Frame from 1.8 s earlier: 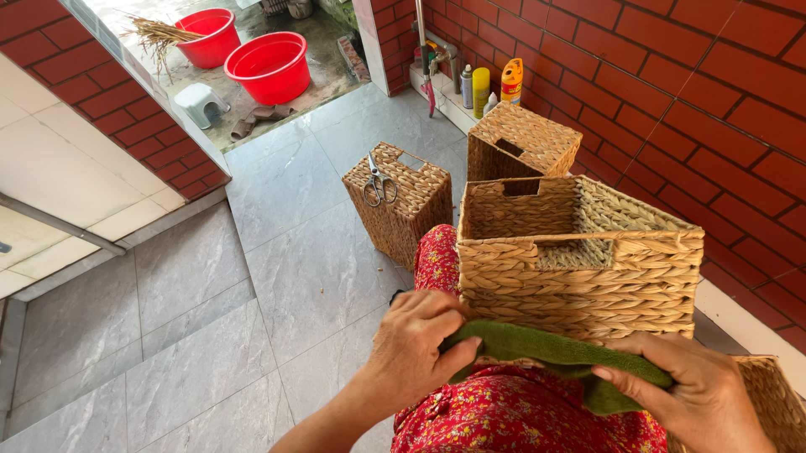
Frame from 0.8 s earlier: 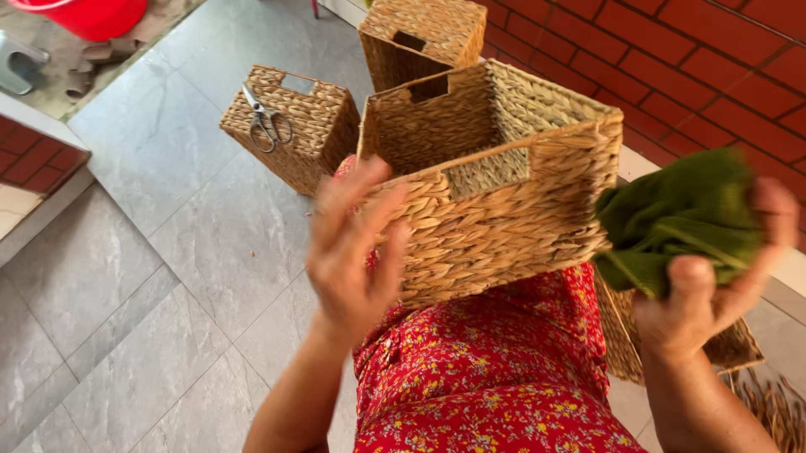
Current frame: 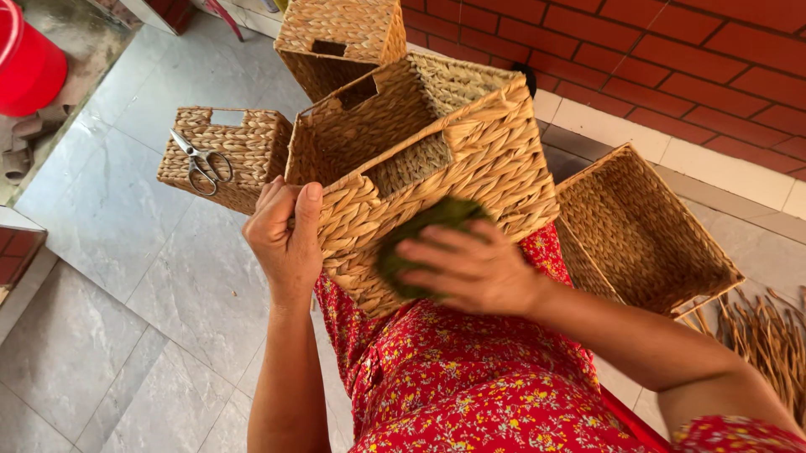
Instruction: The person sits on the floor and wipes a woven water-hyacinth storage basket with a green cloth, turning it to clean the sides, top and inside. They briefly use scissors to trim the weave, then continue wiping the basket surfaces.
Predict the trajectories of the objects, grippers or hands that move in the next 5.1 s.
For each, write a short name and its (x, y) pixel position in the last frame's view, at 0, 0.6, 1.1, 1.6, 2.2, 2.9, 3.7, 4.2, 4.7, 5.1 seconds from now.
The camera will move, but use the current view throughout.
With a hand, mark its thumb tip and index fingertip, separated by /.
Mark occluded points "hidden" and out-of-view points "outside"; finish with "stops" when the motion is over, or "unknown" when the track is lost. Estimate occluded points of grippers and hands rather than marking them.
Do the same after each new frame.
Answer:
woven water-hyacinth basket: (422, 179) (430, 180) (405, 189) (416, 181) (403, 189) (413, 192) (416, 193) (397, 192) (395, 180) (432, 182)
green cloth: (431, 247) (384, 279) (530, 176) (395, 253) (506, 163) (511, 172) (495, 228) (564, 173) (579, 116) (623, 91)
left hand: (313, 182)/(308, 211) (310, 181)/(303, 216) (309, 172)/(302, 205) (305, 178)/(296, 213) (499, 433)/(515, 407) (443, 145)/(417, 110) (436, 145)/(414, 167) (380, 185)/(377, 215) (221, 202)/(252, 234) (244, 144)/(268, 185)
right hand: (433, 288)/(404, 272) (381, 327)/(355, 314) (524, 208)/(515, 174) (385, 284)/(357, 284) (496, 192)/(490, 161) (498, 207)/(496, 173) (481, 271)/(476, 247) (569, 158)/(569, 139) (593, 88)/(575, 83) (642, 57)/(633, 49)

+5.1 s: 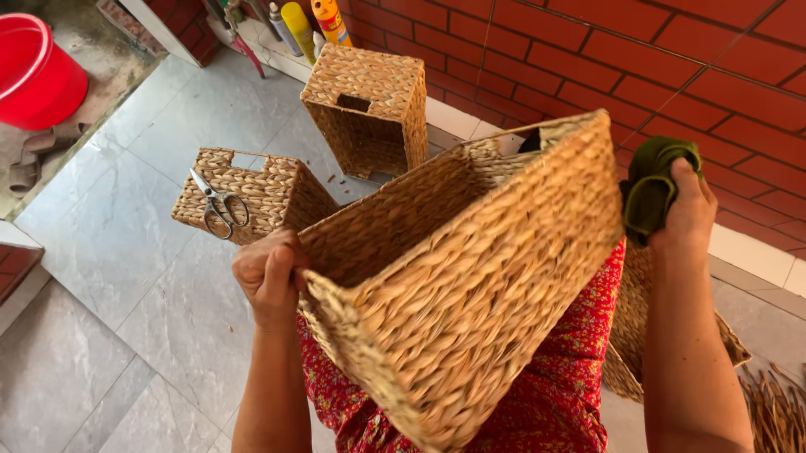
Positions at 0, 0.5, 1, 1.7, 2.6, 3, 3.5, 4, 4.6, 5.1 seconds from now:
woven water-hyacinth basket: (463, 271) (440, 252) (439, 254) (430, 257) (421, 255) (426, 255) (431, 256) stops
green cloth: (655, 186) (606, 221) (489, 229) (542, 208) (496, 209) (447, 235) (466, 241) (446, 279) (509, 265) (397, 295)
left hand: (281, 238)/(298, 271) (270, 177)/(309, 190) (269, 202)/(311, 230) (276, 215)/(302, 231) (256, 216)/(293, 229) (263, 214)/(295, 223) (273, 218)/(299, 228) (269, 217)/(295, 226) (276, 222)/(298, 232) (275, 221)/(300, 229)
right hand: (676, 157)/(666, 147) (601, 193)/(595, 186) (482, 243)/(490, 207) (542, 239)/(531, 207) (502, 239)/(484, 208) (432, 270)/(419, 254) (482, 262)/(467, 223) (438, 311)/(423, 287) (514, 293)/(497, 268) (383, 338)/(362, 309)

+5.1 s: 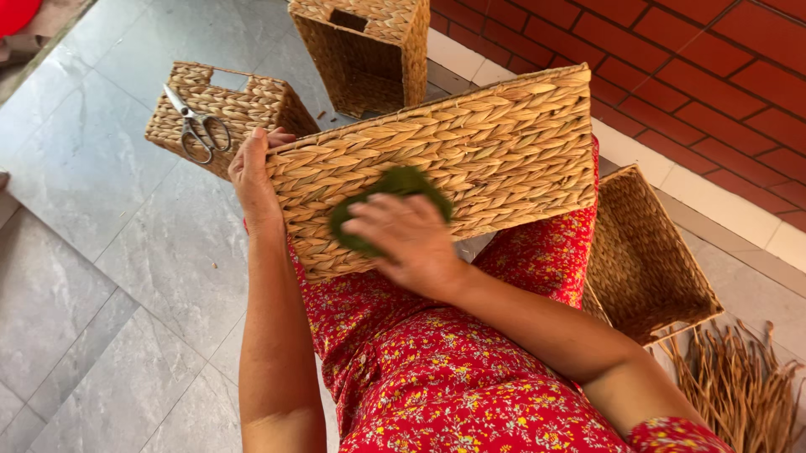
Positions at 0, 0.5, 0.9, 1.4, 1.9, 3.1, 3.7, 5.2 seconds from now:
green cloth: (388, 211) (523, 135) (421, 143) (471, 127) (431, 173) (370, 232) (538, 198) (391, 223)
left hand: (254, 115)/(283, 130) (247, 115)/(283, 125) (238, 111)/(270, 129) (244, 111)/(274, 129) (239, 112)/(272, 128) (245, 121)/(279, 133) stops
right hand: (371, 257)/(350, 221) (528, 154)/(517, 117) (408, 172)/(391, 136) (473, 148)/(458, 113) (416, 202)/(402, 170) (356, 270)/(331, 254) (541, 231)/(522, 200) (373, 254)/(349, 229)

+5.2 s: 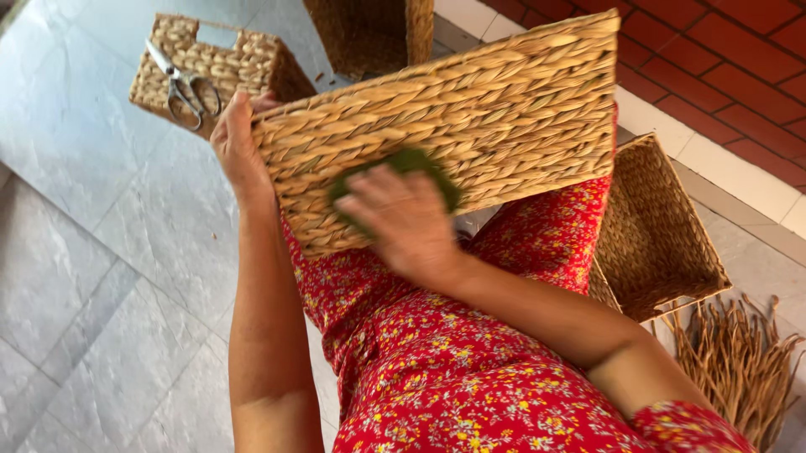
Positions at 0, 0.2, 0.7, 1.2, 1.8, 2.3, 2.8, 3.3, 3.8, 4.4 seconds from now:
woven water-hyacinth basket: (443, 136) (444, 136) (433, 137) (442, 131) (426, 138) (437, 132) (430, 136) (441, 127) stops
green cloth: (393, 191) (350, 187) (588, 87) (318, 144) (595, 73) (317, 180) (580, 120) (350, 216) (498, 169) (367, 189)
left hand: (230, 78)/(267, 89) (235, 79)/(271, 89) (236, 72)/(273, 86) (222, 74)/(261, 81) (219, 70)/(265, 85) (220, 71)/(267, 82) (219, 82)/(263, 101) stops
right hand: (373, 225)/(347, 198) (332, 240)/(296, 214) (587, 103)/(597, 55) (296, 197)/(257, 166) (592, 97)/(600, 42) (307, 249)/(264, 213) (568, 152)/(570, 100) (336, 263)/(303, 250) (500, 215)/(477, 183) (347, 239)/(311, 212)

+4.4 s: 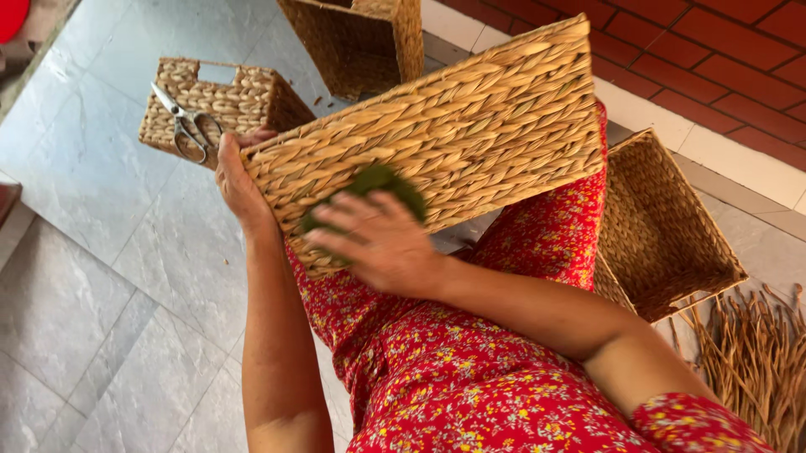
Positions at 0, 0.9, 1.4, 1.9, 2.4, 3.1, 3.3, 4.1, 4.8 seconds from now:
green cloth: (365, 209) (466, 106) (365, 138) (524, 84) (335, 205) (444, 186) (356, 226) (504, 166) (525, 106)
right hand: (349, 258)/(312, 235) (435, 141)/(423, 98) (377, 184)/(339, 149) (500, 125)/(495, 83) (334, 249)/(287, 241) (437, 230)/(410, 209) (356, 272)/(321, 268) (485, 200)/(470, 169) (527, 132)/(503, 101)

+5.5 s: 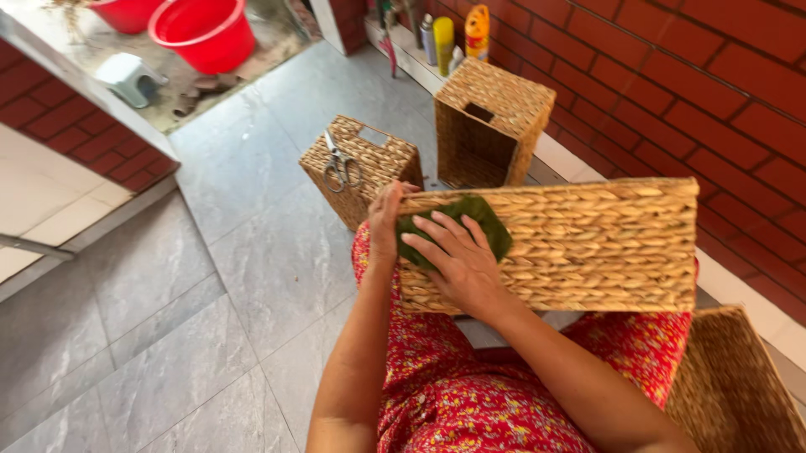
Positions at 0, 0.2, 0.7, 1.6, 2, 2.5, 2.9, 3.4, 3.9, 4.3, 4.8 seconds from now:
green cloth: (453, 232) (456, 240) (456, 246) (453, 248) (490, 244) (622, 228) (448, 246) (635, 219) (488, 266) (517, 272) (579, 291)
left hand: (399, 165)/(419, 172) (398, 169)/(420, 178) (398, 172)/(421, 181) (396, 177)/(417, 185) (399, 175)/(422, 182) (392, 166)/(418, 176) (396, 169)/(421, 175) (395, 169)/(421, 174) (405, 177)/(427, 181) (405, 186)/(426, 193) (402, 185)/(423, 196)
right hand: (427, 270)/(407, 235) (430, 275)/(408, 240) (426, 281)/(403, 243) (427, 280)/(403, 243) (480, 272)/(456, 240) (594, 233)/(597, 195) (425, 275)/(397, 241) (636, 237)/(625, 202) (467, 297)/(443, 266) (513, 308)/(492, 280) (549, 319)/(544, 286)

